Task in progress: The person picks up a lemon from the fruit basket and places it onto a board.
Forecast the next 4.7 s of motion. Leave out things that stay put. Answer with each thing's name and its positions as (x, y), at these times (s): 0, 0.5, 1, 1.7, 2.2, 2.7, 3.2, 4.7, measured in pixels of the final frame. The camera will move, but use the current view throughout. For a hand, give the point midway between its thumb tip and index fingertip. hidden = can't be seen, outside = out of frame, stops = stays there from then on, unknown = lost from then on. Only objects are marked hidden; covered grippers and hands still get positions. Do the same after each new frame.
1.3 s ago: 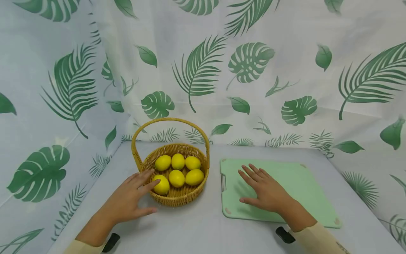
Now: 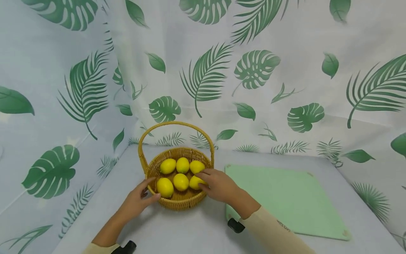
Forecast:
yellow lemon: (196, 183) (194, 182) (193, 184) (191, 187) (190, 188) (190, 183) (195, 181) (225, 180)
right hand: (204, 181) (198, 181) (200, 182) (200, 182) (197, 184) (197, 182) (201, 182) (230, 181)

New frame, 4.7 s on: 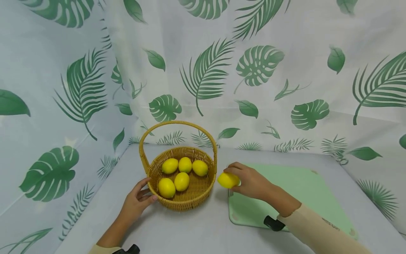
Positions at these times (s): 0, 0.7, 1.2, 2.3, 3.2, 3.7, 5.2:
yellow lemon: (228, 180) (237, 181) (240, 177) (243, 169) (243, 168) (244, 170) (248, 174)
right hand: (233, 180) (242, 182) (247, 177) (249, 169) (249, 168) (250, 169) (253, 174)

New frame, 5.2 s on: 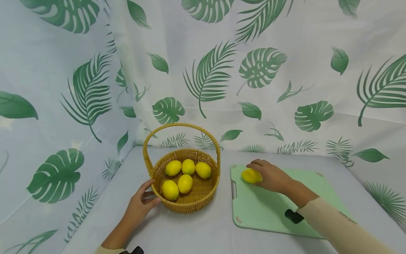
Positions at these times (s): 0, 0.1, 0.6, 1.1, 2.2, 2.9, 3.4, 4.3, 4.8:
right hand: (257, 176) (257, 177) (236, 179) (214, 183) (198, 183) (194, 183) (191, 183) (187, 189) (189, 185)

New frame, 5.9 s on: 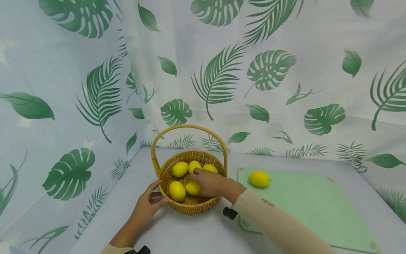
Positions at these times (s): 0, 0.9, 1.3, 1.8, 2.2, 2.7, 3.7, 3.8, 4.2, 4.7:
yellow lemon: (193, 188) (196, 189) (198, 185) (204, 182) (212, 182) (220, 184) (245, 182) (248, 181) (257, 180) (268, 181)
right hand: (199, 186) (203, 187) (205, 184) (209, 182) (216, 183) (225, 185) (249, 181) (252, 181) (261, 181) (271, 180)

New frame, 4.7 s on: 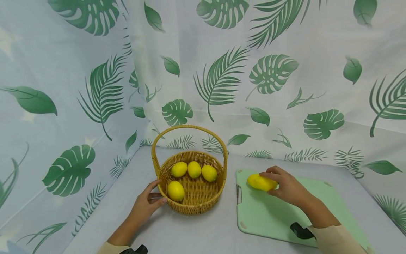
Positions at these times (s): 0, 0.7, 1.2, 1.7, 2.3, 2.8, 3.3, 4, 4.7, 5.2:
yellow lemon: (266, 183) (279, 183) (282, 183) (287, 185) stops
right hand: (270, 183) (282, 183) (286, 183) (291, 185) stops

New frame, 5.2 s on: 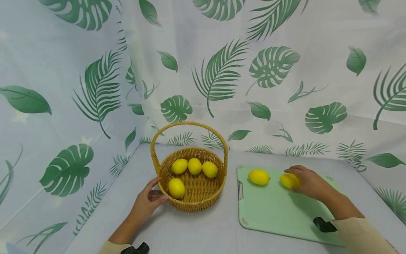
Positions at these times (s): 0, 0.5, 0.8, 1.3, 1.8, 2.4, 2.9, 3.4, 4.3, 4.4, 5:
right hand: (293, 181) (286, 180) (277, 177) (257, 176) (246, 178) (230, 181) (212, 183) (200, 181) (187, 184) (186, 184) (180, 189)

